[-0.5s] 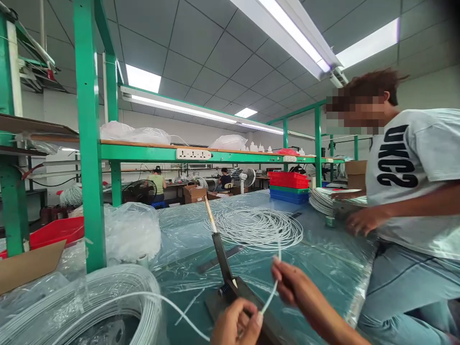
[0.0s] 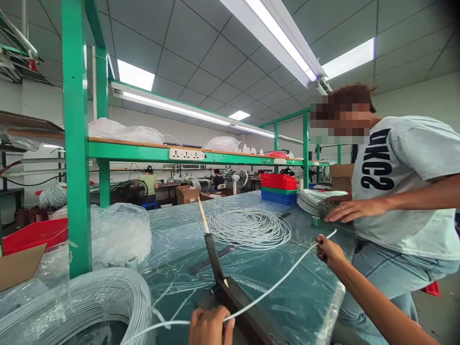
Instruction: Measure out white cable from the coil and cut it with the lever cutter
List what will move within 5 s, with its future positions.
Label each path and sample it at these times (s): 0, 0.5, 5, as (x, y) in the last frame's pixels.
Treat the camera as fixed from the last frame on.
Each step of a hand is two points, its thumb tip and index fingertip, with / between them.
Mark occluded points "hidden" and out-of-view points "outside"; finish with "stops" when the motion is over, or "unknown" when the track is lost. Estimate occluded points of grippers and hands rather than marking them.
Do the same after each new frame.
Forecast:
lever cutter blade arm with handle: (208, 236) (208, 236) (219, 234)

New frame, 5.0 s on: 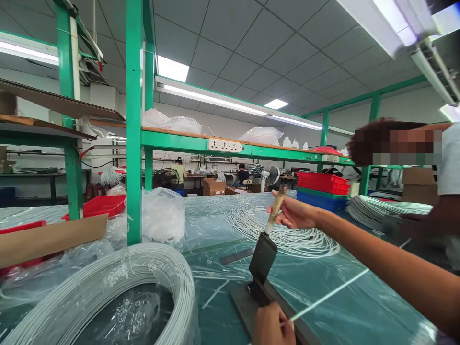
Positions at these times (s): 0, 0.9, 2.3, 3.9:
lever cutter blade arm with handle: (267, 233) (327, 293) hidden hidden
white cable strand: (313, 306) (297, 317) (291, 321) (285, 310)
left hand: (284, 318)/(286, 322) (276, 321)/(283, 329) (283, 317)/(278, 329) (284, 302)/(281, 323)
right hand: (272, 195)/(268, 212) (365, 318)/(351, 310) unknown

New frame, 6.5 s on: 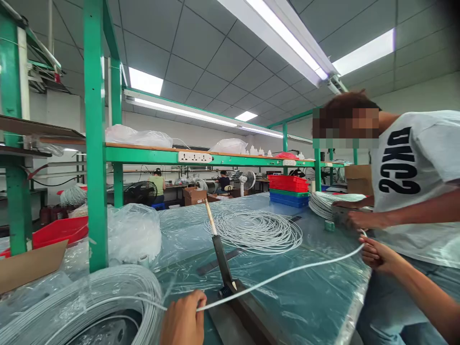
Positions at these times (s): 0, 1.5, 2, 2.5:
white cable strand: (255, 287) (273, 303) (269, 304) (265, 305)
left hand: (196, 304)/(206, 306) (250, 323)/(251, 327) unknown

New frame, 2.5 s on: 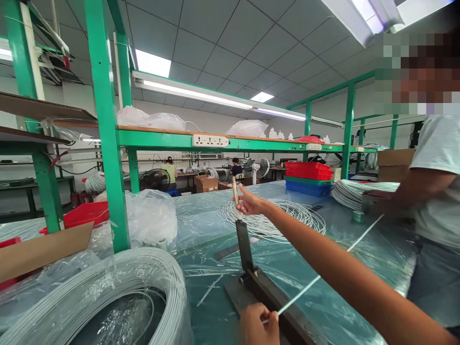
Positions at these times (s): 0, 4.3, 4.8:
white cable strand: (295, 298) (307, 299) (310, 299)
left hand: (269, 310)/(273, 322) (260, 317)/(267, 309) (253, 310)/(258, 301)

